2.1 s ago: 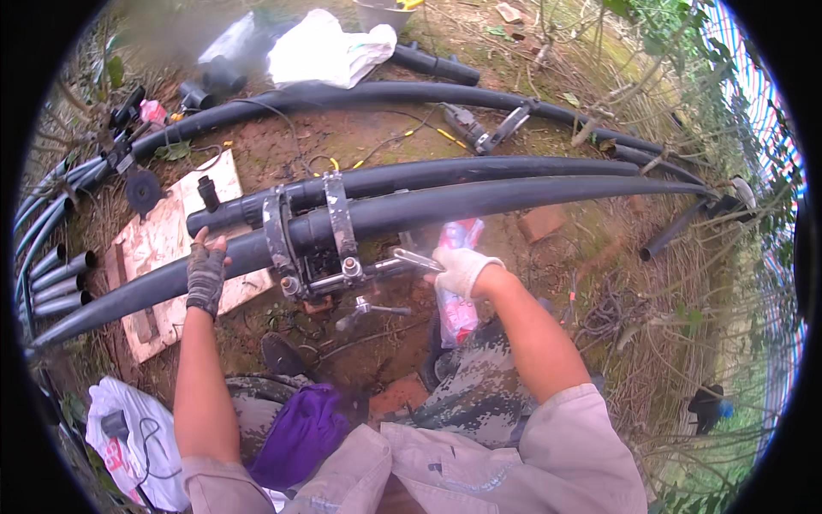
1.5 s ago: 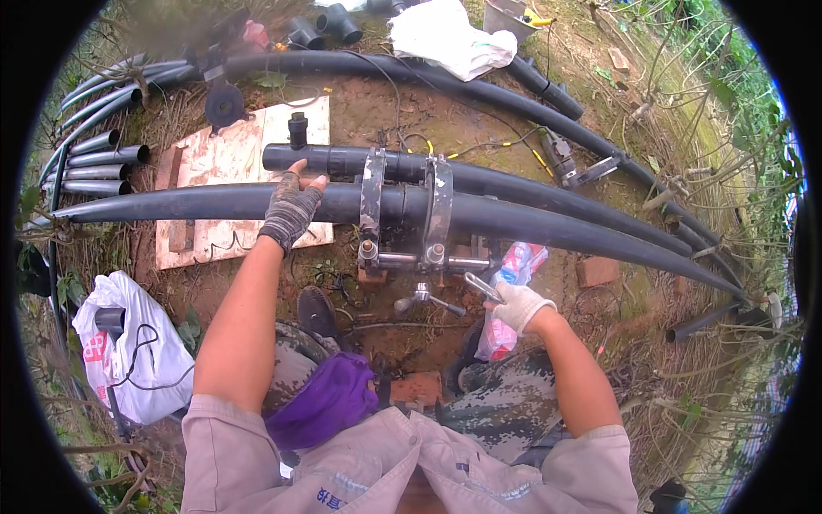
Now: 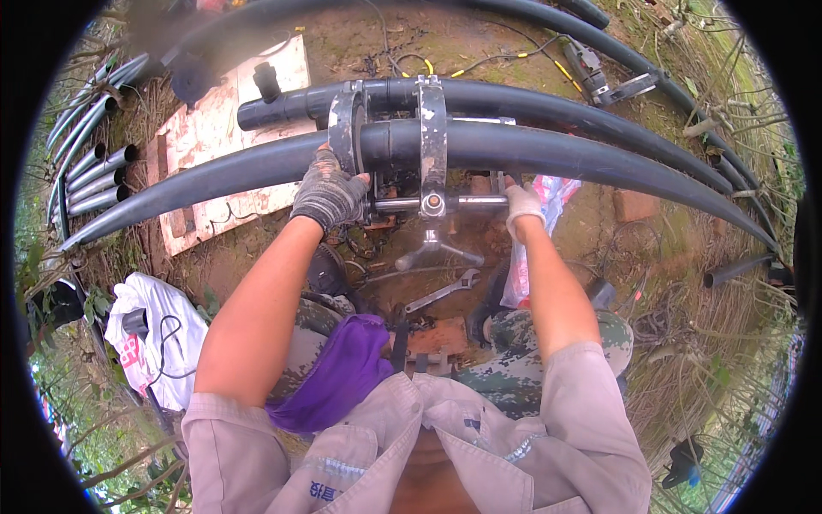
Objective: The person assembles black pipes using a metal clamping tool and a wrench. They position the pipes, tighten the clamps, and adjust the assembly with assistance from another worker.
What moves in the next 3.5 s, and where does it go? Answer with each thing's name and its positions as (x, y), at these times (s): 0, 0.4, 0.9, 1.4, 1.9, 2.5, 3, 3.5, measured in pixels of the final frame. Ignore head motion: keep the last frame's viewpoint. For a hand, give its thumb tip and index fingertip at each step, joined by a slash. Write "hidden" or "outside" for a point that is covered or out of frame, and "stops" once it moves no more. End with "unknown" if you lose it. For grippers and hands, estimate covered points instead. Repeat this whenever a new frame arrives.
metal pipe clamping tool: (398, 167) (403, 164) (406, 171) (397, 161) (396, 149) stops
long black pipe with mud smears: (591, 159) (591, 159) (591, 159) (591, 159) (615, 170) (623, 175) (643, 170) (642, 173)
left hand: (362, 178)/(329, 148) (363, 180)/(327, 149) (364, 184)/(337, 155) (422, 188)/(390, 180) (434, 166)/(412, 166) (411, 160)/(413, 149) (423, 148)/(414, 145) (426, 150)/(417, 156)
right hand: (507, 179)/(518, 182) (508, 179)/(515, 186) (507, 189)/(515, 185) (507, 187)/(518, 171) (496, 186)/(480, 124) (497, 181)/(482, 127) (503, 177)/(478, 132) (496, 177)/(479, 137)

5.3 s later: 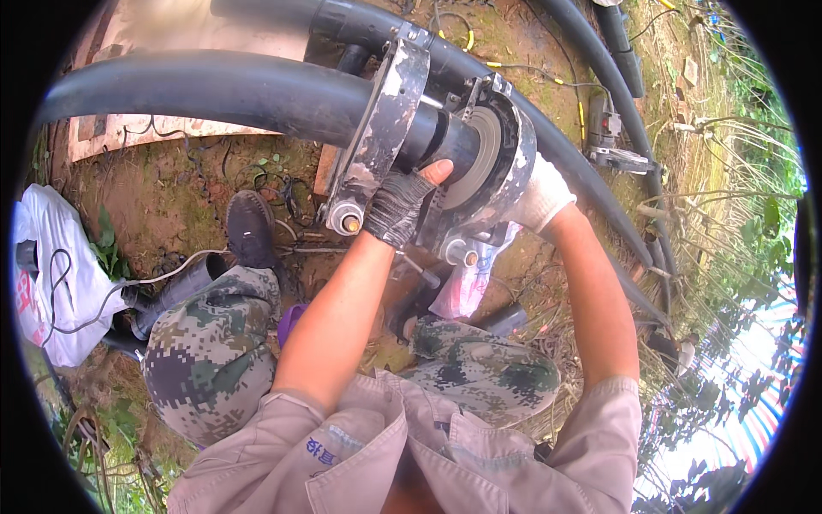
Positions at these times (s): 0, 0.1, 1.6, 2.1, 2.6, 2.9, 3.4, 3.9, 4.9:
long black pipe with mud smears: (604, 257) (599, 254) (591, 251) stops
left hand: (452, 167)/(438, 139) (453, 168)/(440, 139) (402, 145)/(395, 154) (522, 269)/(560, 237) (503, 200)/(537, 184) (508, 207)/(540, 188) (506, 207)/(543, 188) (511, 208)/(539, 189) (510, 216)/(539, 188)
right hand: (482, 221)/(491, 174) (478, 208)/(487, 170) (485, 216)/(521, 164) (560, 250)/(542, 237) (567, 247)/(556, 219) stops

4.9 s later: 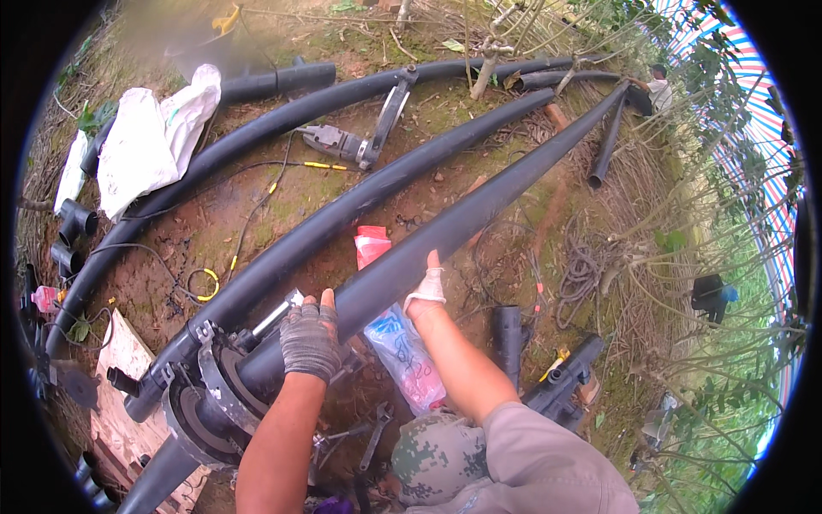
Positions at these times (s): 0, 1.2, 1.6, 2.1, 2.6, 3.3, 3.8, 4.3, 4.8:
long black pipe with mud smears: (439, 238) (407, 265) (414, 258) (407, 270) (435, 242) (433, 240) (402, 254) (406, 262) (408, 261)
left hand: (337, 334)/(324, 290) (345, 310)/(339, 282) (350, 306)/(347, 275) (345, 314)/(343, 284) (328, 327)/(325, 291) (324, 330)/(321, 289) (332, 326)/(323, 284) (343, 311)/(335, 289) (350, 333)/(338, 296)
right hand: (436, 248)/(407, 246) (461, 241)/(429, 240) (463, 242)/(430, 237) (457, 243)/(424, 242) (442, 248)/(408, 244) (439, 250)/(403, 247) (440, 248)/(410, 241) (450, 236)/(424, 237) (448, 233)/(424, 236)

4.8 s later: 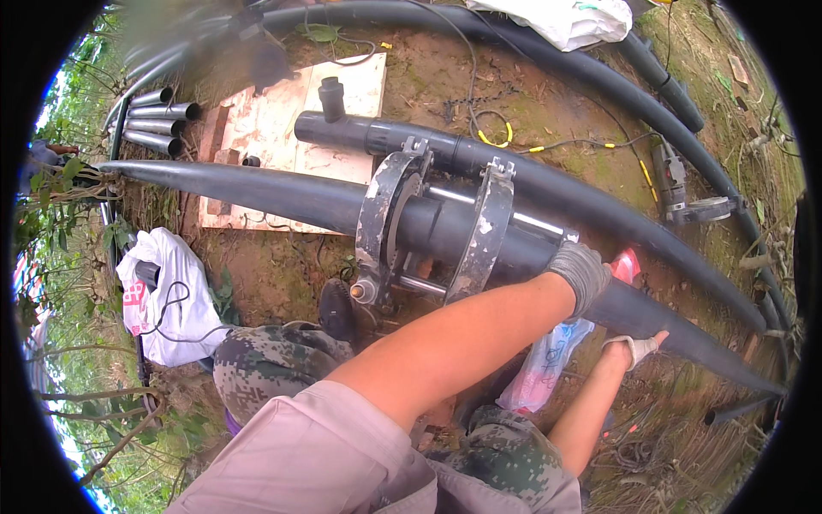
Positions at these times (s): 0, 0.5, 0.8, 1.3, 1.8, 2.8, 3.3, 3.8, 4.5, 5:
metal adjustable wrench: (440, 367) (440, 367) (440, 367) (440, 367) (440, 367) (440, 367) (440, 367) (440, 367) (437, 370) (435, 383)
metal pipe clamping tool: (437, 234) (437, 234) (437, 234) (437, 234) (437, 234) (437, 234) (437, 242) (451, 265) (442, 252) (442, 252)
long black pipe with mud smears: (625, 308) (622, 306) (620, 304) (620, 307) (611, 298) (635, 302) stops
left hand: (571, 307)/(592, 276) (576, 289)/(599, 264) (582, 285)/(589, 267) (571, 300)/(591, 269) (466, 308)/(464, 289) (441, 307)/(462, 292) (458, 319)/(466, 296) (456, 273)/(464, 236) (390, 271)/(385, 225) (403, 223)/(396, 175)
right hand: (669, 332)/(652, 310) (665, 340)/(652, 310) (669, 336)/(656, 307) (670, 337)/(656, 309) (643, 339)/(620, 315) (429, 378)/(446, 341) (440, 383)/(461, 357) (456, 400)/(463, 390) (451, 361)/(466, 372) (423, 377)/(427, 383)

